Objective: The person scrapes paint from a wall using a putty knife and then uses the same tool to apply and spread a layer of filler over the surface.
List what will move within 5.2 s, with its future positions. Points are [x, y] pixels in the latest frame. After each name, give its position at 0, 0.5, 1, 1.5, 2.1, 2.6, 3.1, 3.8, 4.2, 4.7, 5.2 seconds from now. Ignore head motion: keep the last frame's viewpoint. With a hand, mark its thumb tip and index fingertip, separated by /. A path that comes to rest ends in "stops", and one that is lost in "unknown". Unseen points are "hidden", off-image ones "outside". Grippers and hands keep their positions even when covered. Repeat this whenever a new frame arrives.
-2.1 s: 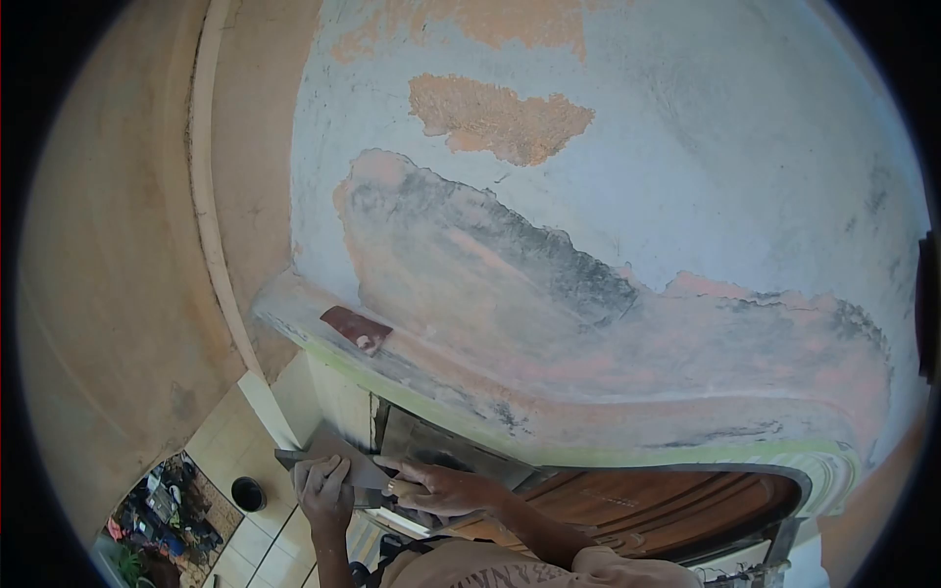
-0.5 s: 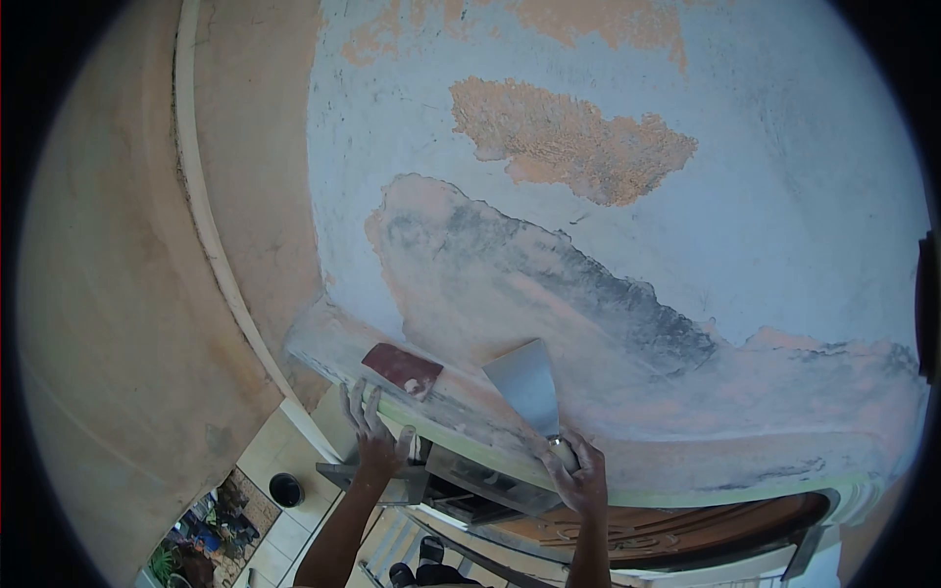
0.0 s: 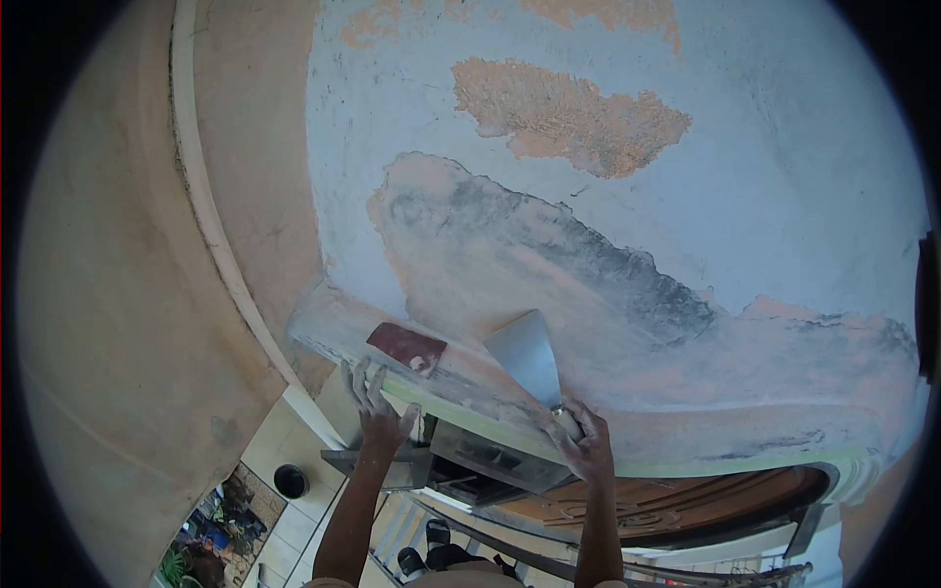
wide putty knife with wooden handle: [531, 366] [537, 366] [535, 367] [610, 282] [617, 261] [623, 261] [627, 250] [632, 256] stops
left hand: [421, 405]/[380, 369] [419, 403]/[380, 369] [480, 402]/[452, 379] [574, 307]/[593, 266] [598, 267]/[620, 233] [599, 285]/[614, 236] [605, 281]/[615, 227] [609, 279]/[620, 229] [615, 275]/[623, 224] stops
right hand: [551, 427]/[559, 404] [552, 426]/[562, 400] [555, 426]/[560, 401] [586, 369]/[601, 328] [600, 355]/[621, 300] [609, 356]/[631, 303] [615, 348]/[635, 298] [617, 350]/[637, 299] [623, 353]/[639, 299] [623, 357]/[634, 305] [626, 354]/[631, 302]

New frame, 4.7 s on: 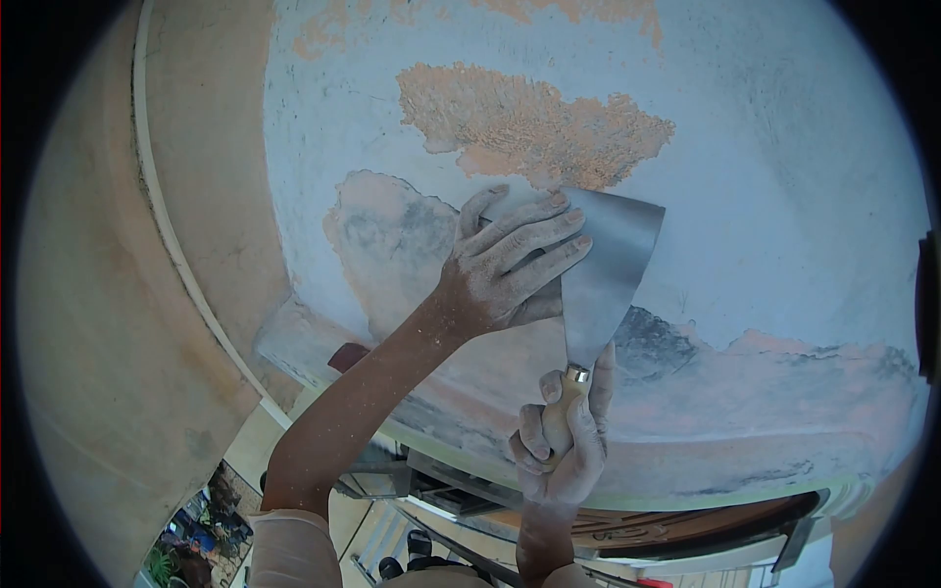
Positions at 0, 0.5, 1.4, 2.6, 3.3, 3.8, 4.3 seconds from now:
wide putty knife with wooden handle: [600, 282] [603, 286] [611, 288] [612, 293] [625, 291] [629, 285] [626, 282]
left hand: [578, 313]/[587, 256] [579, 305]/[585, 254] [581, 294]/[597, 248] [583, 293]/[603, 252] [583, 284]/[608, 248] [592, 287]/[611, 242] [594, 291]/[610, 240]
right hand: [582, 404]/[601, 342] [585, 401]/[597, 340] [596, 407]/[605, 344] [592, 411]/[603, 352] [609, 406]/[615, 349] [620, 401]/[625, 341] [619, 403]/[623, 342]

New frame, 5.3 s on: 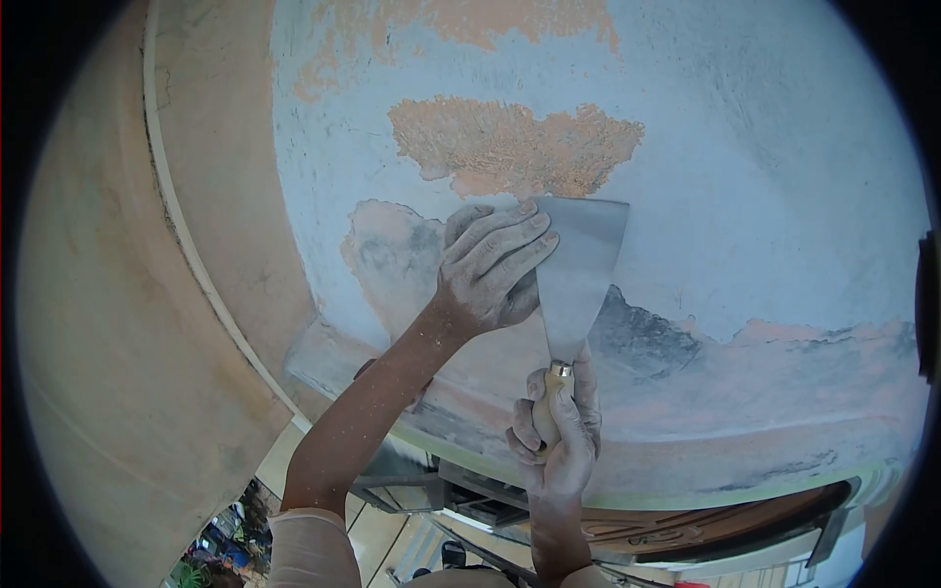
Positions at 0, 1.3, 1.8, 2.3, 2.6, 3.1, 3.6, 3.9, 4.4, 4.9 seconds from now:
wide putty knife with wooden handle: [575, 285] [560, 280] [561, 281] [568, 280] [572, 280] [576, 283] [585, 290] [594, 296] [584, 297] [598, 302]
left hand: [546, 270]/[557, 247] [533, 258]/[537, 235] [544, 294]/[539, 236] [548, 295]/[547, 234] [549, 294]/[549, 234] [546, 292]/[548, 237] [551, 303]/[556, 241] [548, 304]/[556, 245] [550, 290]/[553, 239] [569, 294]/[581, 246]
right hand: [565, 395]/[575, 341] [553, 391]/[564, 336] [560, 396]/[571, 340] [563, 394]/[575, 337] [573, 390]/[577, 335] [575, 394]/[580, 339] [579, 398]/[586, 345] [583, 395]/[596, 341] [573, 397]/[581, 343] [579, 410]/[587, 354]

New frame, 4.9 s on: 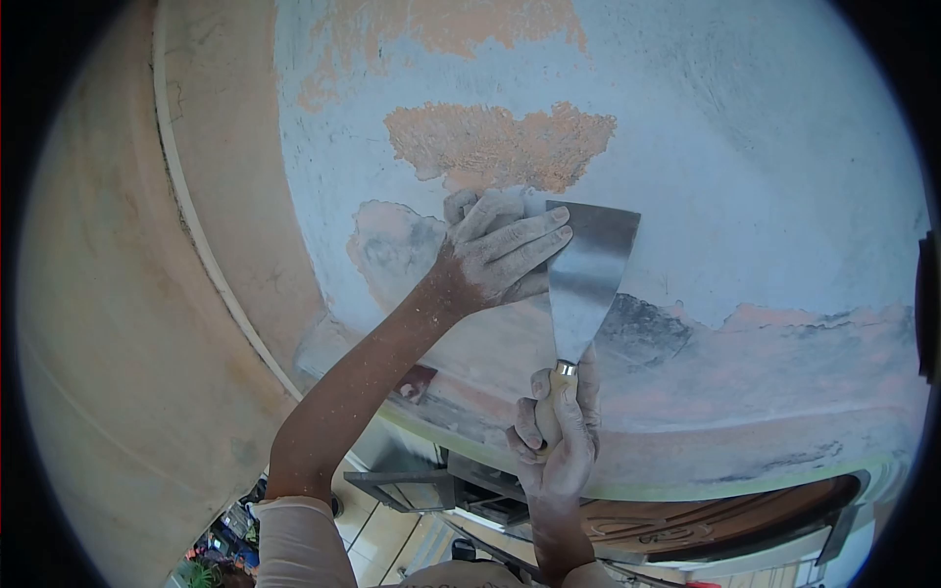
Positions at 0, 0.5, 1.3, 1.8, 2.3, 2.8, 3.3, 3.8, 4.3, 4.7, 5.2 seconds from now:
wide putty knife with wooden handle: [582, 288] [583, 282] [590, 289] [595, 285] [594, 282] [598, 278] [603, 282] [606, 275] [604, 262] [601, 233] [591, 281]
left hand: [557, 283]/[564, 236] [554, 271]/[564, 225] [553, 258]/[569, 223] [558, 256]/[574, 223] [549, 250]/[573, 217] [553, 249]/[575, 215] [560, 247]/[576, 213] [554, 238]/[579, 205] [545, 226]/[575, 192] [540, 207]/[574, 170] [547, 243]/[568, 211]
right hand: [565, 392]/[574, 339] [563, 385]/[574, 330] [572, 386]/[582, 330] [575, 385]/[587, 328] [578, 378]/[589, 321] [585, 382]/[598, 326] [586, 380]/[598, 323] [593, 376]/[603, 317] [590, 365]/[603, 305] [589, 352]/[603, 292] [578, 377]/[590, 319]

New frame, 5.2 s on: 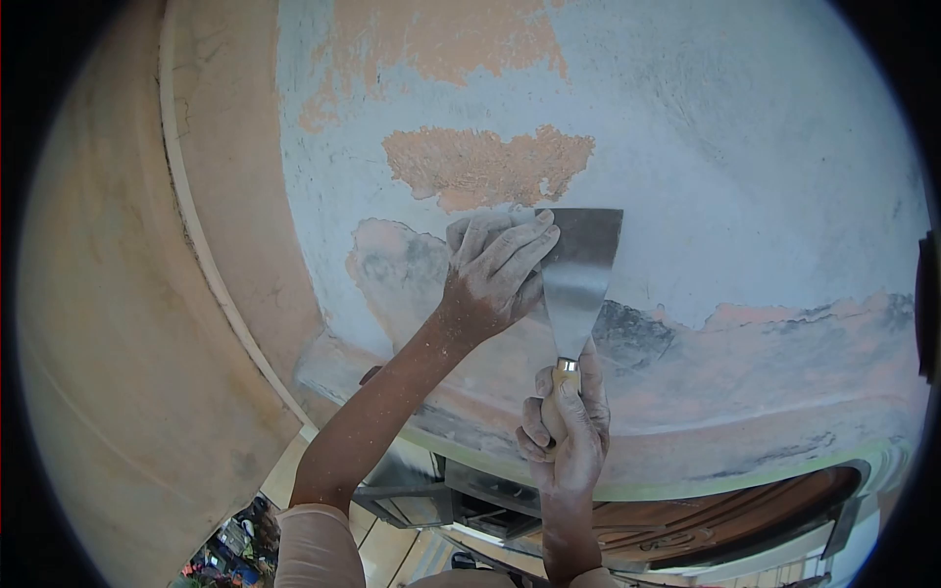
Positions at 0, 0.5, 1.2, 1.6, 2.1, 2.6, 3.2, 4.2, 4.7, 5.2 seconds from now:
wide putty knife with wooden handle: [575, 288] [573, 282] [573, 260] [583, 277] [572, 278] [561, 272] [566, 277] [568, 257] [575, 275] [577, 283]
left hand: [534, 255]/[552, 225] [531, 251]/[547, 220] [540, 246]/[552, 211] [545, 249]/[554, 214] [526, 256]/[543, 224] [525, 251]/[536, 221] [521, 249]/[540, 221] [531, 239]/[541, 208] [537, 255]/[544, 218] [533, 259]/[544, 226]

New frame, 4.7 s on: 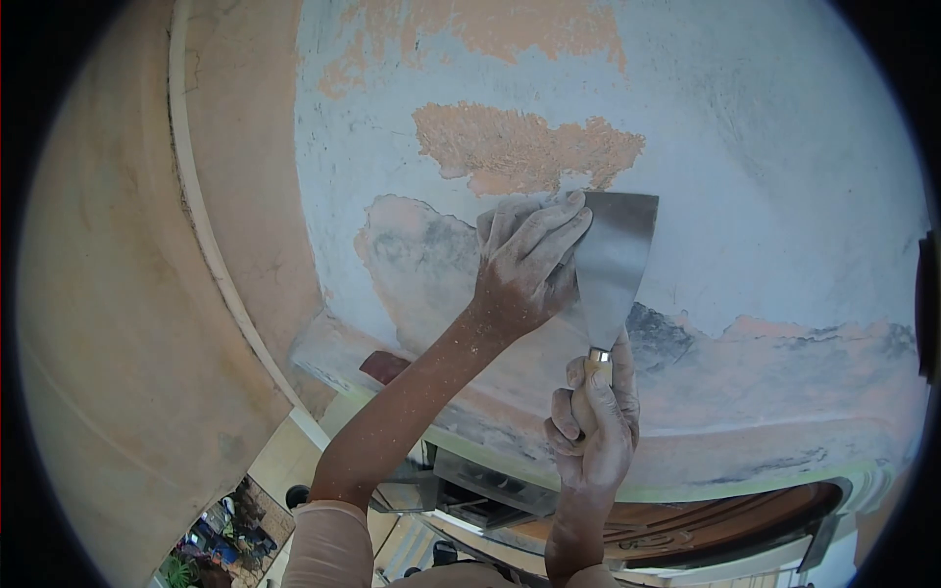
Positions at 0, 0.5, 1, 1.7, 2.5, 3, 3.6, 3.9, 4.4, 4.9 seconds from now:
wide putty knife with wooden handle: [612, 275] [613, 283] [630, 267] [633, 284] [705, 345] [593, 287] [587, 290] [589, 283] [586, 277] [582, 274]
left hand: [571, 249]/[586, 212] [567, 254]/[585, 221] [585, 247]/[603, 212] [588, 248]/[609, 219] [611, 356]/[637, 322] [563, 302]/[574, 259] [567, 301]/[577, 259] [570, 306]/[576, 253] [569, 312]/[576, 250] [568, 314]/[572, 248]
right hand: [597, 372]/[610, 317] [601, 375]/[611, 320] [627, 376]/[628, 322] [630, 377]/[633, 325] [665, 429]/[688, 389] [586, 380]/[587, 335] [582, 381]/[580, 344] [584, 380]/[582, 337] [579, 375]/[581, 329] [577, 373]/[578, 327]

